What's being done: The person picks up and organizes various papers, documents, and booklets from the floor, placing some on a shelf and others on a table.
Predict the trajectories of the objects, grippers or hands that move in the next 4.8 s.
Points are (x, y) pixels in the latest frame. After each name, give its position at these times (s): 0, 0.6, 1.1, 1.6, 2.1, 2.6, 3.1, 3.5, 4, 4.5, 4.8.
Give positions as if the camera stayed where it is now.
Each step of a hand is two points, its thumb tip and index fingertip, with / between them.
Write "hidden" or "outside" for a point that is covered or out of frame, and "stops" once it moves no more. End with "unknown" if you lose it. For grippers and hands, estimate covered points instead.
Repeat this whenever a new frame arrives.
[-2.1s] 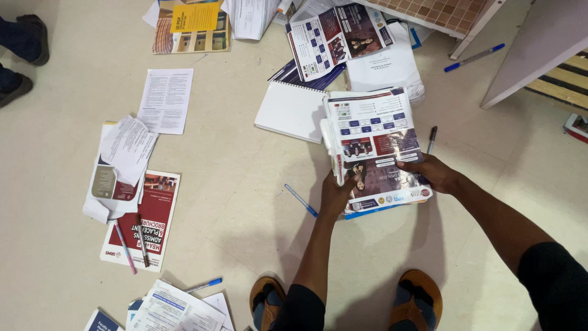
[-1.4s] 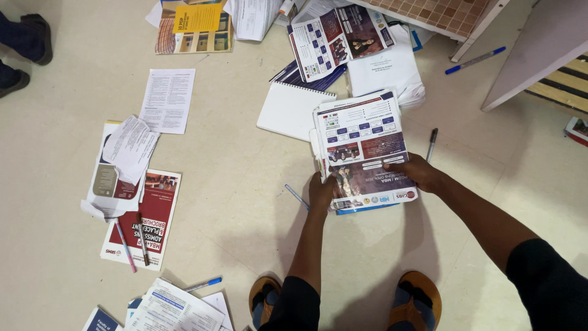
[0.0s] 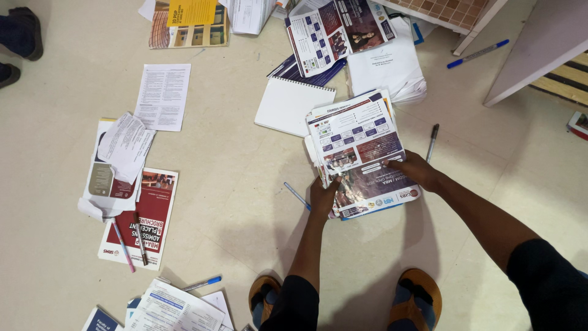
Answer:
stack of brochures and papers: (362, 154) (361, 132) (366, 142) (371, 149) (375, 144) (378, 149) (379, 157) (363, 139) stops
left hand: (340, 179)/(335, 174) (334, 167)/(329, 160) (335, 167)/(326, 158) (334, 167)/(328, 160) (332, 164)/(327, 159) (333, 164)/(328, 160) (326, 172)/(326, 164) (341, 179)/(335, 168) (340, 179)/(337, 170) (334, 172)/(334, 171) (335, 172)/(333, 170)
right hand: (385, 162)/(386, 160) (390, 154)/(387, 142) (379, 162)/(379, 159) (382, 161)/(382, 156) (382, 158)/(383, 150) (384, 156)/(386, 145) (385, 163)/(385, 155) (386, 166)/(390, 169) (384, 170)/(390, 175) stops

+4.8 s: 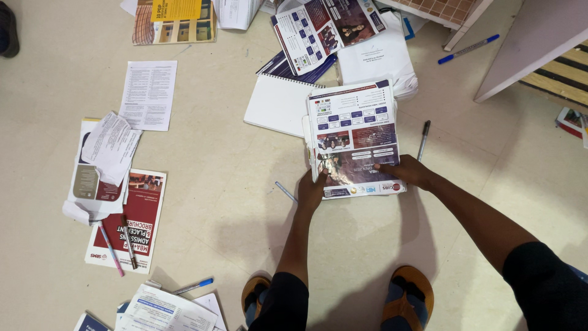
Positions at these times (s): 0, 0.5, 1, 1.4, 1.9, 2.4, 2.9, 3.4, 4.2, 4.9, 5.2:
stack of brochures and papers: (355, 139) (345, 133) (343, 134) (344, 135) (343, 136) (343, 135) (343, 136) (343, 135) (346, 131) (368, 173) (366, 171)
left hand: (326, 170)/(325, 168) (316, 166)/(316, 163) (317, 166)/(318, 165) (319, 168)/(319, 167) (319, 168)/(317, 166) (319, 168)/(318, 166) (319, 168)/(319, 165) (322, 173)/(315, 163) (322, 166)/(315, 156) (316, 160)/(323, 155) (320, 179)/(312, 155)
right hand: (376, 168)/(382, 170) (375, 148)/(376, 153) (371, 152)/(373, 155) (372, 153)/(373, 158) (371, 156)/(373, 162) (371, 155)/(372, 155) (371, 155)/(372, 155) (373, 161)/(373, 153) (379, 157)/(378, 147) (388, 150)/(379, 133) (402, 129)/(384, 131)

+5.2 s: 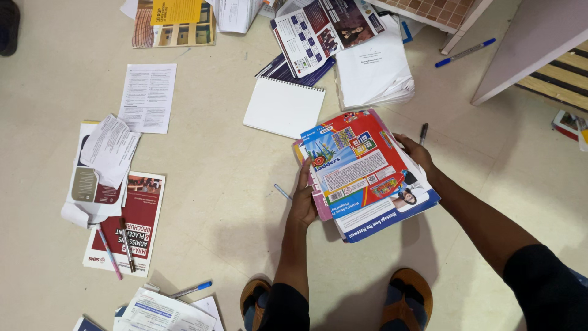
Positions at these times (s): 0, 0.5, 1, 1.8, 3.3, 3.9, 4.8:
stack of brochures and papers: (365, 175) (356, 182) (350, 177) (354, 110) (360, 139) stops
left hand: (319, 183)/(311, 159) (328, 181)/(325, 175) (325, 177)/(320, 173) (321, 147)/(318, 138) (323, 163)/(319, 157) (324, 162)/(319, 158) (325, 167)/(321, 165)
right hand: (401, 133)/(383, 136) (378, 172)/(375, 164) (371, 178)/(369, 168) (376, 131)/(377, 116) (372, 155)/(373, 150) stops

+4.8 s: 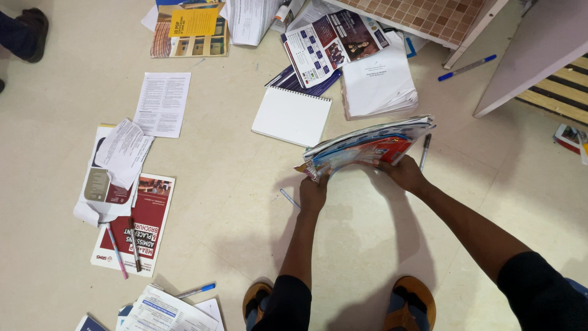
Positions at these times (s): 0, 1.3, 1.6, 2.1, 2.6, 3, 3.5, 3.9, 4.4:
stack of brochures and papers: (367, 146) (351, 137) (357, 130) (402, 98) outside hidden hidden hidden hidden
left hand: (330, 172)/(325, 171) (336, 175)/(332, 170) (332, 161)/(330, 157) (360, 135)/(357, 130) outside unknown
right hand: (376, 163)/(378, 159) (380, 168)/(383, 169) (384, 164)/(384, 163) (435, 155)/(434, 152) outside unknown

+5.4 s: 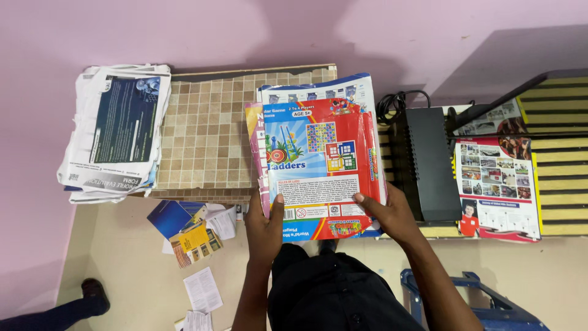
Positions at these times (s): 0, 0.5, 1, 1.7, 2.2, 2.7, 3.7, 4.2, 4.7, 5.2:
stack of brochures and papers: (316, 157) (302, 119) (293, 116) (292, 114) (292, 114) (295, 118) (295, 121) (295, 121) hidden hidden
left hand: (280, 196)/(277, 191) (261, 146)/(259, 138) (247, 131)/(251, 137) (248, 129)/(238, 109) (258, 132)/(249, 114) (259, 129)/(251, 113) (299, 263)/(289, 266) (307, 296)/(301, 293) outside outside
right hand: (358, 197)/(358, 190) (337, 155)/(345, 138) (332, 132)/(346, 129) (340, 135)/(350, 120) (329, 138)/(345, 120) (344, 167)/(346, 150) (380, 307)/(376, 303) outside outside outside

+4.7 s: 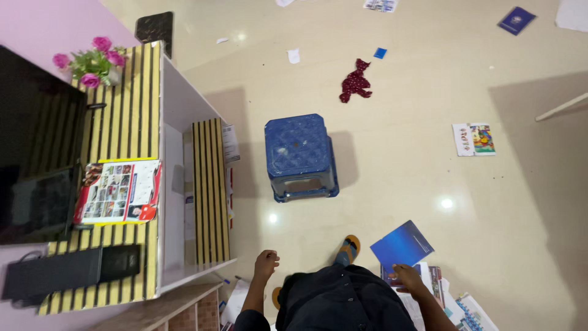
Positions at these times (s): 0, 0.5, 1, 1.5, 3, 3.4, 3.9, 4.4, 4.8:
left hand: (277, 249)/(278, 250) (323, 208)/(323, 213) (350, 118)/(347, 124) (376, 64)/(373, 73) outside outside outside outside outside
right hand: (390, 259)/(389, 262) (421, 217)/(418, 224) (448, 135)/(444, 144) (465, 74)/(460, 85) outside outside outside outside (561, 1)/(559, 7)

